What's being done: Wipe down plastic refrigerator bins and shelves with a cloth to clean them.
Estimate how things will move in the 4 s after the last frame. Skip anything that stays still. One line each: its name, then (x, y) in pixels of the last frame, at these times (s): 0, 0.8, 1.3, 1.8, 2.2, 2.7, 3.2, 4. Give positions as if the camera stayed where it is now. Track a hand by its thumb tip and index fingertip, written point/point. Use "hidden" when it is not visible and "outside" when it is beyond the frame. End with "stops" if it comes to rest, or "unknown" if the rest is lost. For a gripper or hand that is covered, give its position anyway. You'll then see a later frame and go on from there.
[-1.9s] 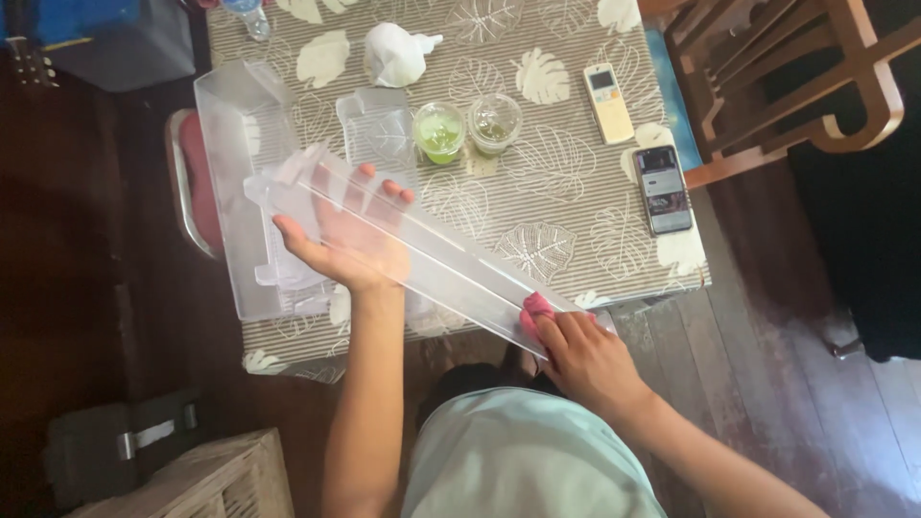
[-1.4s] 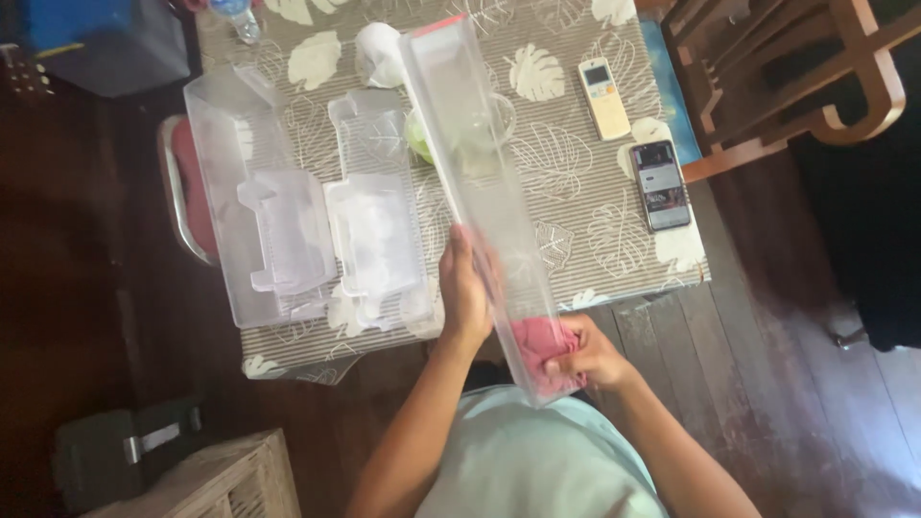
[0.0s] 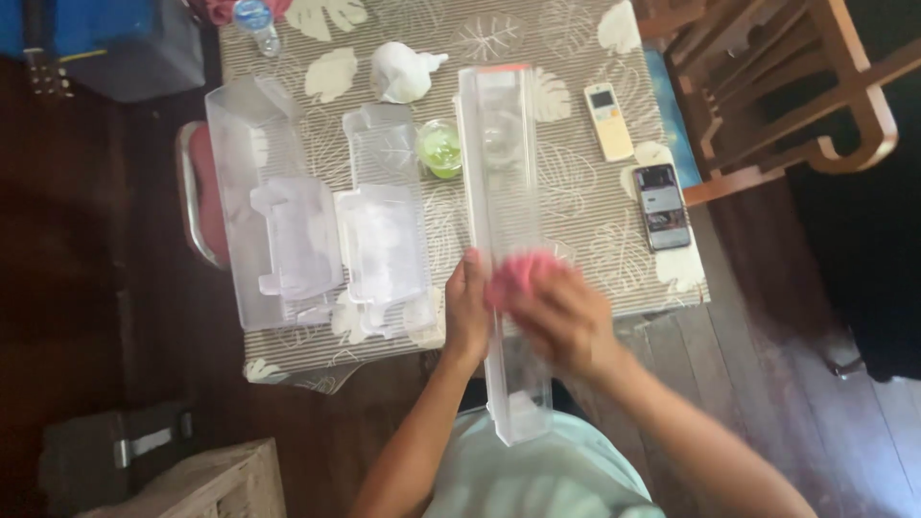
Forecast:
long narrow clear plastic shelf: (504, 245) (533, 259) (553, 269) (549, 265) (558, 261) (576, 237) (601, 222) (593, 227)
pink cleaning cloth: (521, 279) (648, 140) (588, 162) (578, 141) (576, 174) (579, 244) (586, 275) (560, 375)
left hand: (470, 254)/(498, 269) (494, 263)/(511, 286) (510, 269)/(530, 274) (504, 258)/(522, 288) (508, 257)/(535, 276) (529, 223)/(551, 251) (560, 202)/(560, 235) (555, 185)/(578, 201)
right hand: (518, 305)/(510, 287) (692, 98)/(694, 70) (621, 139)/(596, 123) (579, 174)/(582, 124) (572, 189)/(560, 132) (614, 245)/(575, 218) (605, 265)/(588, 239) (578, 410)/(524, 361)

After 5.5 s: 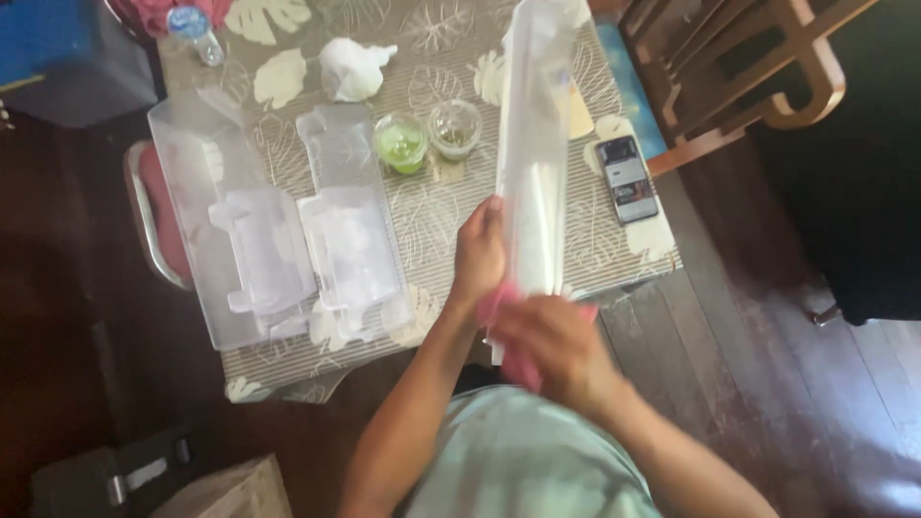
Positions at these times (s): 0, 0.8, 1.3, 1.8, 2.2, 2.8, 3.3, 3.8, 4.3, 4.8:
long narrow clear plastic shelf: (535, 180) (551, 202) (532, 214) (538, 229) (515, 197) (534, 248) (508, 289) (500, 274) (507, 220) (534, 270)
pink cleaning cloth: (518, 334) (563, 315) (530, 285) (553, 111) (505, 374) (548, 330) (542, 197) (556, 86) (512, 342) (579, 192)
left hand: (494, 201)/(515, 201) (530, 212)/(533, 188) (500, 227)/(508, 187) (516, 251)/(521, 209) (491, 230)/(498, 189) (522, 233)/(544, 239) (526, 275)/(543, 283) (509, 283)/(516, 285) (514, 212)/(528, 222) (542, 280)/(549, 268)
right hand: (515, 350)/(501, 317) (547, 348)/(563, 270) (533, 316)/(523, 258) (542, 149)/(544, 99) (497, 371)/(508, 367) (535, 350)/(552, 311) (528, 222)/(527, 205) (538, 108)/(546, 84) (502, 362)/(499, 327) (561, 201)/(575, 176)

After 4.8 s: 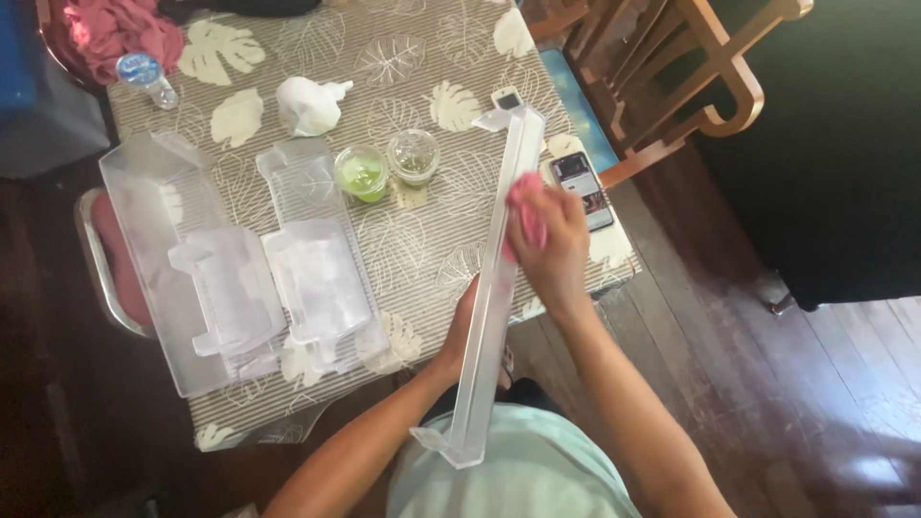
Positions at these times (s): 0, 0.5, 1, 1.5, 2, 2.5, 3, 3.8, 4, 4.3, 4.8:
long narrow clear plastic shelf: (495, 288) (480, 274) (490, 279) (494, 298) (492, 324) (494, 341) (473, 364) (446, 372) (371, 400) (460, 381) (448, 389)
pink cleaning cloth: (527, 211) (519, 219) (578, 172) (566, 235) (586, 297) (566, 359) (536, 356) (524, 345) (501, 362) (531, 340) (511, 342)
left hand: (503, 296)/(510, 284) (485, 296)/(479, 267) (486, 308)/(479, 280) (494, 271)/(509, 253) (493, 285)/(501, 259) (485, 331)/(502, 294) (473, 349)/(480, 316) (447, 354)/(455, 320) (452, 373)/(476, 344) (453, 375)/(482, 332) (443, 381)/(466, 337)
right hand: (511, 221)/(520, 197) (514, 215)/(519, 205) (548, 198)/(557, 161) (551, 275)/(547, 232) (586, 304)/(582, 272) (561, 398)/(540, 366) (541, 381)/(528, 350) (536, 371)/(520, 359) (516, 352)/(515, 315) (512, 331)/(515, 328) (481, 351)/(490, 337)

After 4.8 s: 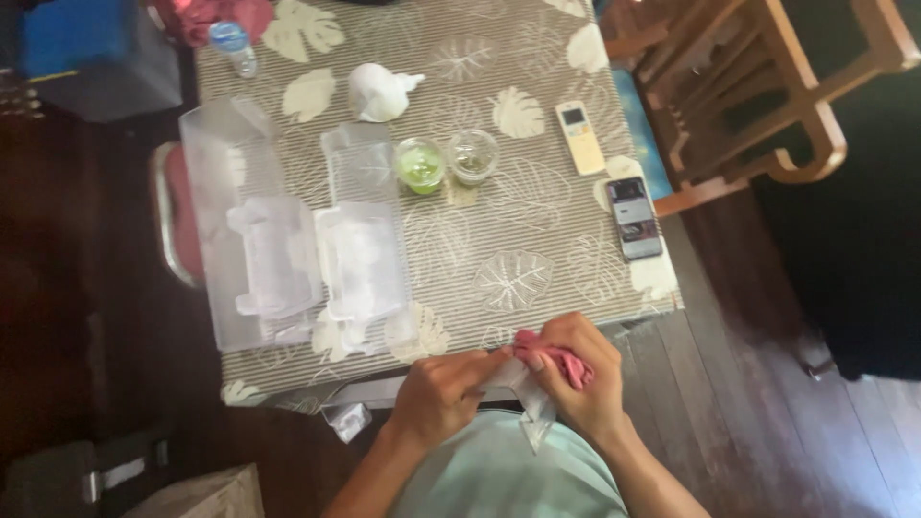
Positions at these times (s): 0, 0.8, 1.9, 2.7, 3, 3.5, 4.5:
long narrow clear plastic shelf: (482, 394) (395, 380) (521, 243) (535, 232) (526, 268) (521, 208) (504, 258)
pink cleaning cloth: (554, 360) (545, 254) (518, 272) (558, 249) (621, 78) (502, 314) (558, 151)
left hand: (476, 385)/(507, 346) (330, 444)/(365, 379) (447, 377)/(422, 300) (483, 284)/(500, 280) (473, 305)/(488, 301) (465, 280)/(486, 283) (457, 298)/(475, 295)
right hand: (523, 363)/(534, 350) (523, 265)/(531, 234) (513, 259)/(545, 218) (534, 271)/(544, 244) (584, 79)/(613, 42) (505, 344)/(503, 311) (535, 158)/(547, 136)

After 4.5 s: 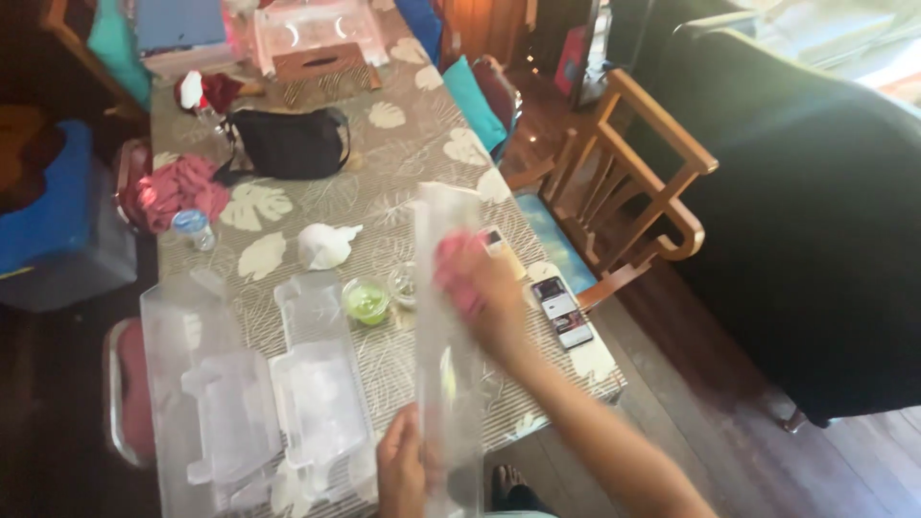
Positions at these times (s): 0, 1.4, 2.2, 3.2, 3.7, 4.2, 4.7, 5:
long narrow clear plastic shelf: (449, 367) (452, 340) (488, 314) (450, 273) (455, 264) stops
pink cleaning cloth: (460, 270) (473, 344) (545, 420) (531, 340) (528, 364) (508, 412) (520, 446) (544, 402)
short frosted plastic bin: (322, 403) (322, 403) (322, 403) (331, 406) (320, 411) (461, 363) (469, 386) (475, 381)
left hand: (411, 414)/(429, 408) (457, 403)/(448, 368) (486, 348)/(493, 341) (343, 470)/(340, 460) (329, 496)/(331, 477) unknown
right hand: (445, 279)/(448, 262) (456, 346)/(459, 336) (525, 411)/(516, 406) (506, 323)/(512, 325) (526, 334)/(533, 341) (503, 370)/(486, 361) (509, 389)/(499, 393) (567, 360)/(546, 374)

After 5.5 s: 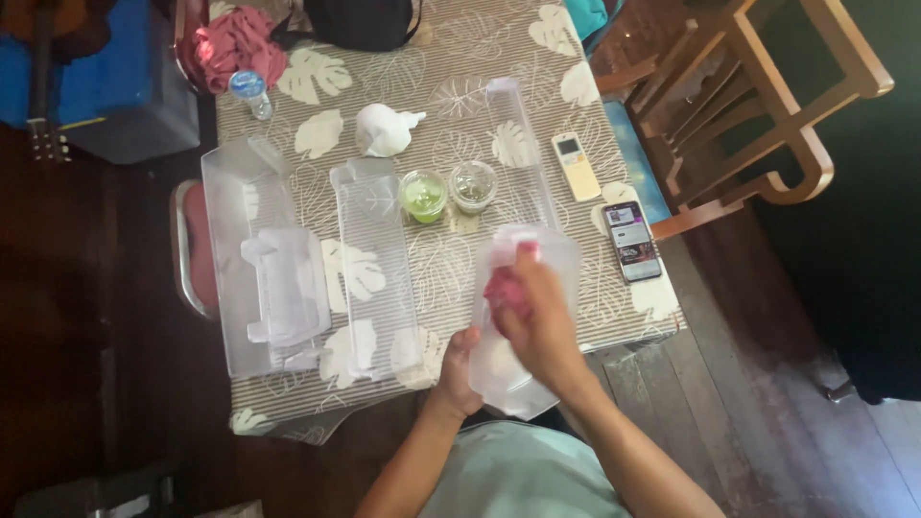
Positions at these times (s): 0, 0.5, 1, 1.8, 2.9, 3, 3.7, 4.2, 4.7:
pink cleaning cloth: (508, 285) (498, 281) (594, 357) (551, 328) (527, 299) (498, 338) (574, 365) (548, 365) (565, 370)
short frosted plastic bin: (521, 324) (494, 322) (466, 311) (485, 369) (495, 337) (477, 365) (482, 307) (512, 340) (530, 359)
left hand: (466, 326)/(502, 318) (447, 336)/(476, 291) (412, 333)/(446, 282) (471, 342)/(481, 326) (467, 332)/(468, 312) (472, 336)/(474, 315) (436, 332)/(439, 309) (518, 421)/(484, 294) (536, 430)/(507, 301)
right hand: (506, 307)/(510, 262) (496, 293)/(493, 263) (551, 334)/(532, 316) (540, 296)/(548, 282) (504, 314)/(508, 293) (482, 343)/(484, 316) (591, 323)/(568, 310) (547, 351)/(532, 317) (558, 341)/(538, 323)

